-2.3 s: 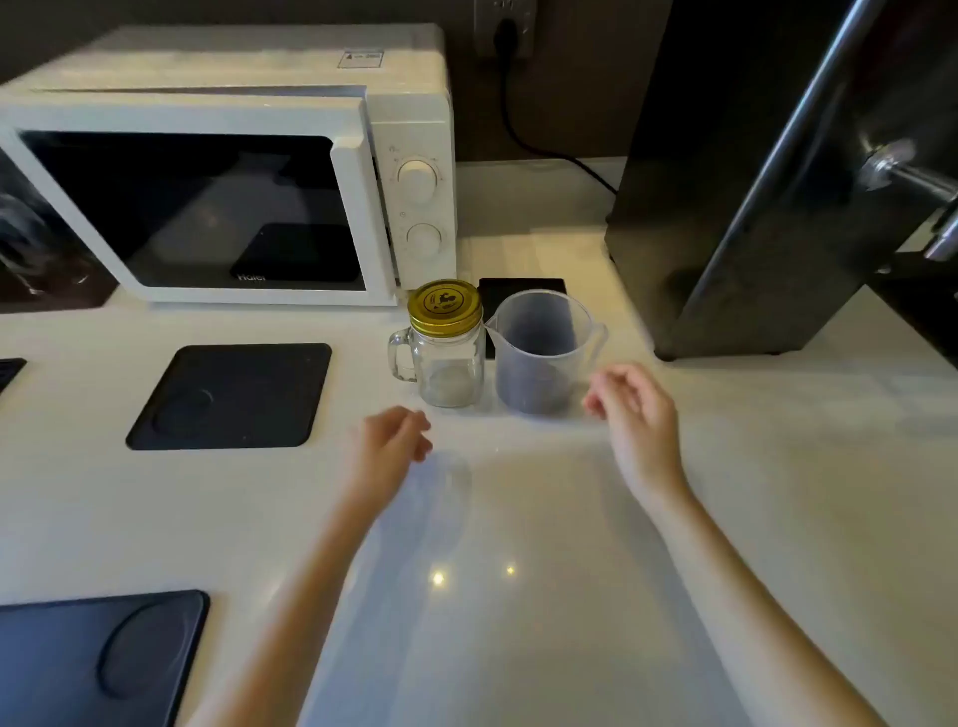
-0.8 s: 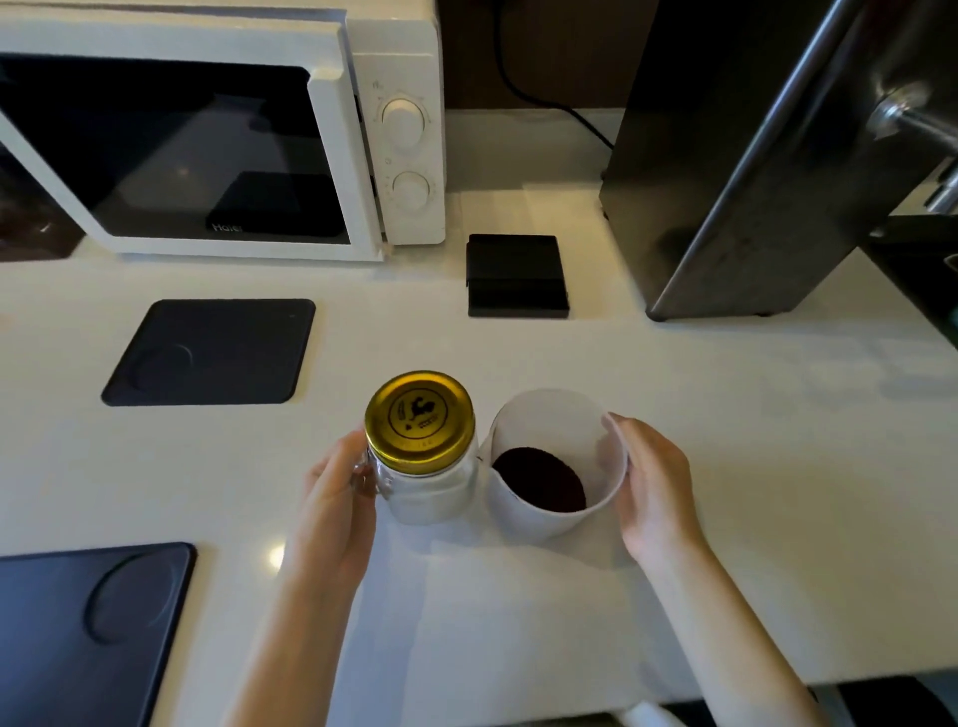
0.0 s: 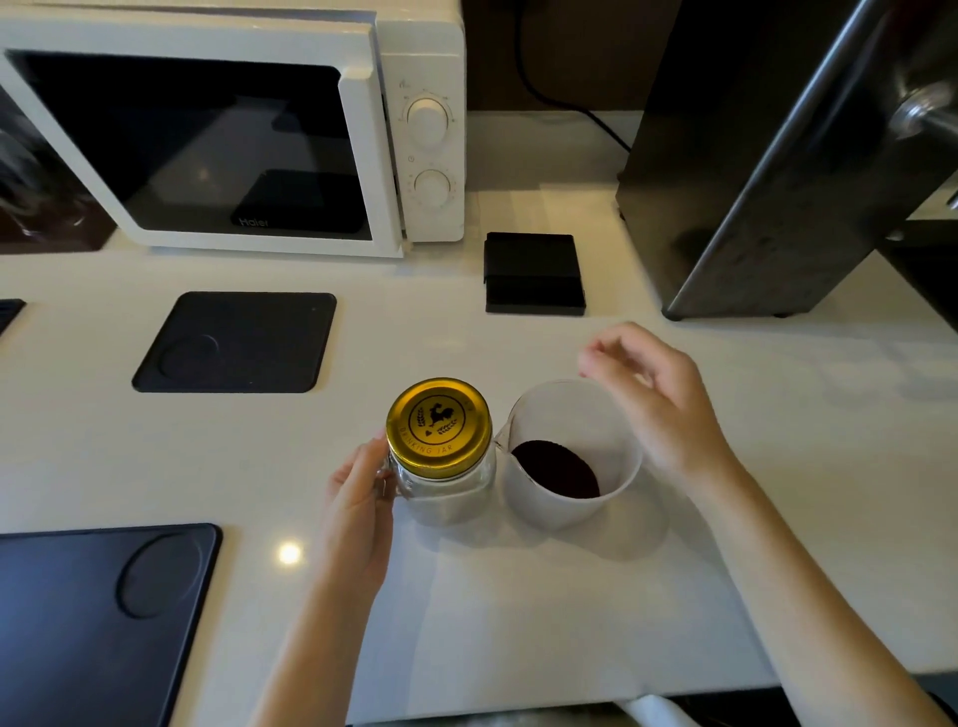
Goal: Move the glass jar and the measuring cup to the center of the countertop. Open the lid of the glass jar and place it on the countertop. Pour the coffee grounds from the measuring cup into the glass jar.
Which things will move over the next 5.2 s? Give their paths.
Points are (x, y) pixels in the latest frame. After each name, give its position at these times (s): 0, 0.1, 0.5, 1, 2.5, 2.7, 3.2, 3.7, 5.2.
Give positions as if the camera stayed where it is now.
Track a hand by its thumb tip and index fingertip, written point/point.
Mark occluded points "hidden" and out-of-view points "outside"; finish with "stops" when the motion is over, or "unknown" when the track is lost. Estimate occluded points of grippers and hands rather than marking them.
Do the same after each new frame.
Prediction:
glass jar with handle: (445, 475) (444, 475) (441, 474) (446, 462) (441, 464) (444, 461) (448, 459) (485, 441) (511, 440)
gold metal jar lid: (439, 426) (439, 426) (429, 427) (493, 326) (499, 375) stops
translucent plastic measuring cup: (567, 454) (567, 454) (567, 454) (567, 454) (576, 444) (576, 445) (581, 443) (625, 327) (607, 302)
left hand: (389, 434)/(428, 443) (391, 432)/(428, 450) (397, 491)/(409, 456) (382, 468)/(409, 480) (388, 474)/(407, 465) (378, 480)/(396, 450) (390, 435)/(404, 479) (445, 400)/(411, 466) (482, 387)/(455, 447)
right hand: (578, 353)/(579, 369) (505, 376)/(502, 362) (397, 483)/(415, 382) (490, 354)/(480, 289) (621, 413)/(617, 419) (631, 411)/(632, 456) (625, 408)/(656, 445) (638, 260)/(664, 313) (511, 290)/(572, 295)

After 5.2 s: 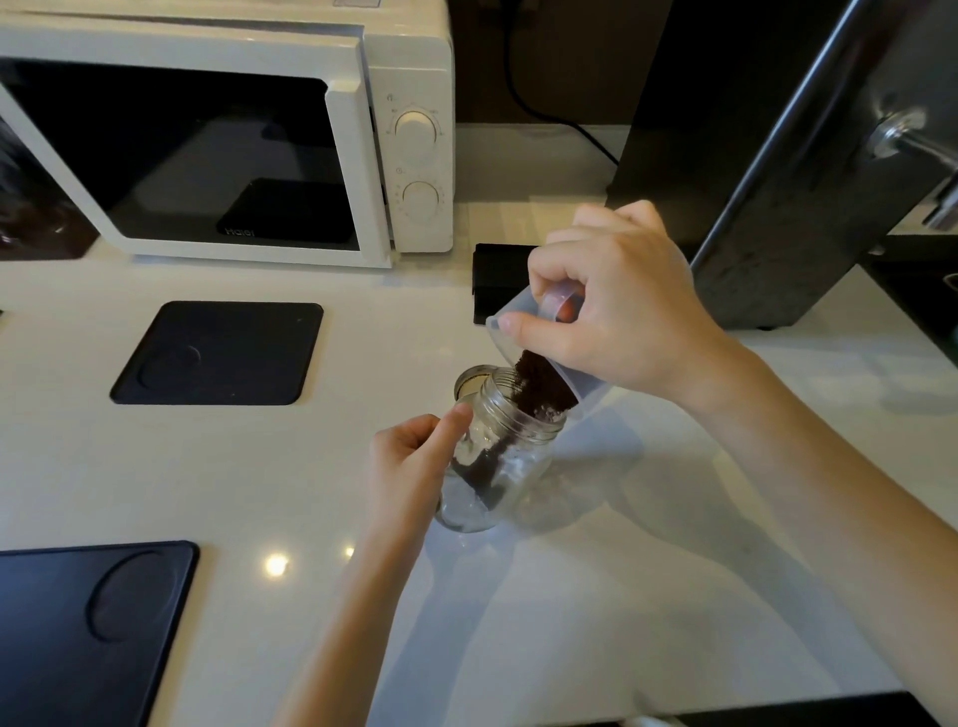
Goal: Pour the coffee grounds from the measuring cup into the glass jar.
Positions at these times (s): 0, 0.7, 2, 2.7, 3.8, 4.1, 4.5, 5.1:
translucent plastic measuring cup: (581, 327) (578, 325) (574, 322) (570, 323) (570, 321) (571, 324) (571, 323) (565, 348)
left hand: (466, 401)/(438, 463) (468, 397)/(432, 455) (470, 394)/(447, 451) (464, 395)/(431, 456) (464, 395)/(452, 451) (463, 396)/(447, 456) (464, 398)/(447, 467) (458, 405)/(436, 470)
right hand: (494, 306)/(555, 311) (497, 309)/(552, 314) (486, 311)/(543, 314) (486, 311)/(545, 315) (481, 313)/(540, 316) (484, 314)/(546, 318) (486, 322)/(545, 326) (528, 289)/(591, 305)

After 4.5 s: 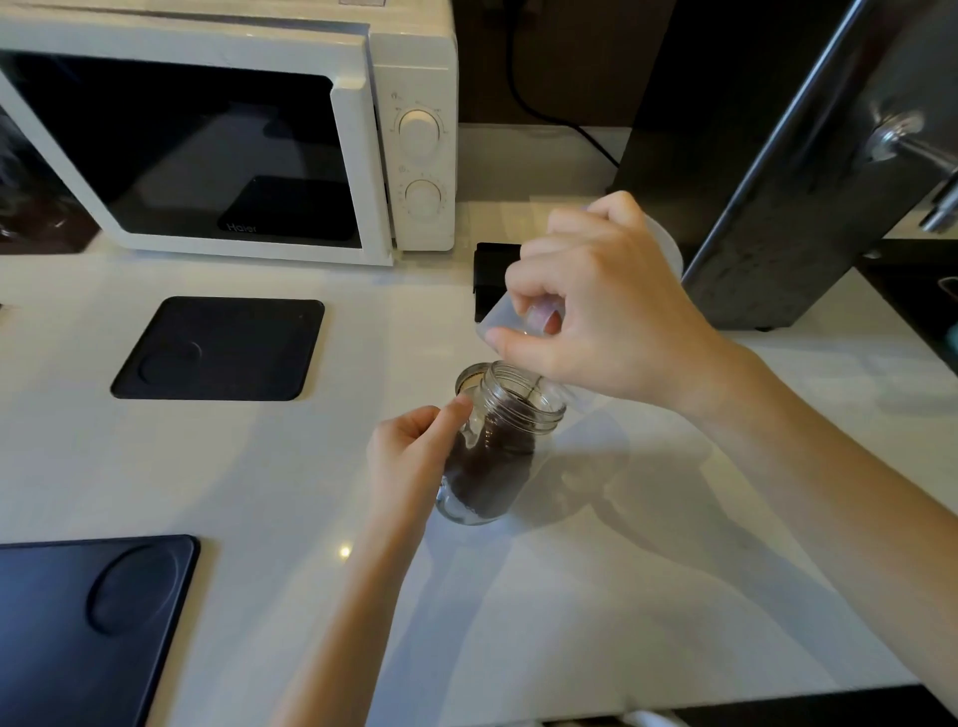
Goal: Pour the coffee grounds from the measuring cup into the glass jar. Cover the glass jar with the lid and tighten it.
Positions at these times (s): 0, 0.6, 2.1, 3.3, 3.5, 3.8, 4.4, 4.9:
glass jar with handle: (495, 448) (492, 450) (464, 456) (464, 456) (464, 456) (464, 456) (462, 468) (463, 468)
gold metal jar lid: (479, 385) (479, 385) (479, 385) (487, 372) (465, 346) (453, 351) (463, 424) (464, 425)
translucent plastic measuring cup: (576, 318) (570, 343) (579, 429) stops
left hand: (466, 394)/(450, 462) (461, 401)/(440, 464) (391, 428)/(409, 453) (428, 506)/(388, 446) (428, 509)/(390, 447) (428, 514)/(409, 432) (475, 493)/(439, 410) (474, 493)/(440, 409)
right hand: (491, 318)/(550, 321) (533, 285)/(595, 301) (646, 376)/(645, 404) (451, 392)/(479, 359) (422, 337)/(449, 342) (462, 360)/(456, 334) (469, 478)/(488, 407) (437, 477)/(498, 405)

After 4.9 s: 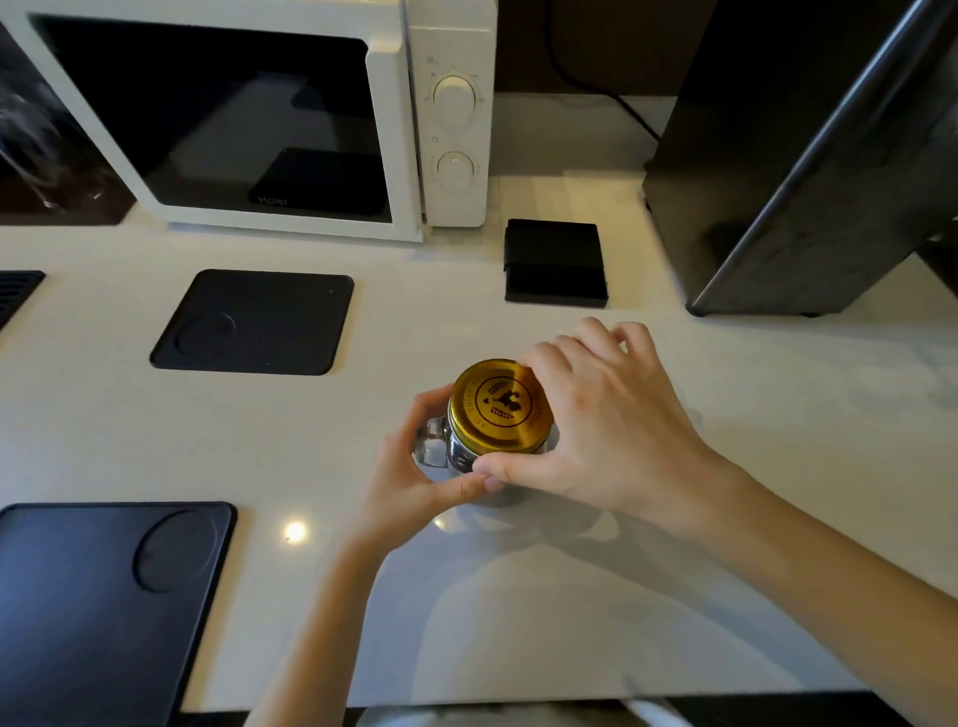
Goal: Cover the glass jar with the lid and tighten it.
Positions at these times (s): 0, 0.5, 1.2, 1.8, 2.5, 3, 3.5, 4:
glass jar with handle: (495, 448) (496, 451) (496, 452) (496, 453) (496, 453) (496, 451) (479, 419) (492, 323)
gold metal jar lid: (501, 405) (500, 408) (499, 410) (500, 408) (501, 412) (499, 409) (482, 376) (495, 272)
left hand: (510, 474)/(473, 388) (507, 473)/(472, 388) (508, 478)/(472, 391) (511, 478)/(472, 391) (508, 476)/(472, 391) (505, 476)/(471, 387) (490, 435)/(460, 361) (496, 330)/(473, 277)
right hand: (474, 457)/(534, 386) (506, 461)/(475, 377) (499, 465)/(478, 365) (481, 463)/(469, 370) (496, 460)/(478, 347) (483, 469)/(488, 372) (459, 427)/(470, 336) (474, 309)/(484, 249)

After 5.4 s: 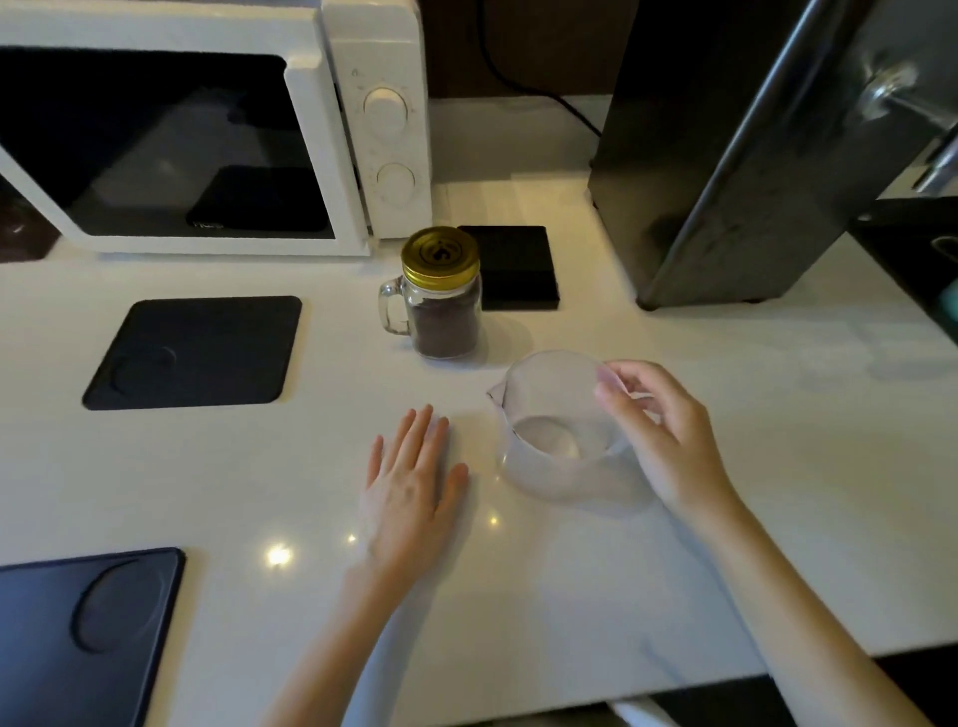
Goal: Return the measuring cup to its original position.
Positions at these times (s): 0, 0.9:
translucent plastic measuring cup: (561, 421) (563, 327)
right hand: (603, 385)/(592, 375) (609, 281)/(596, 292)

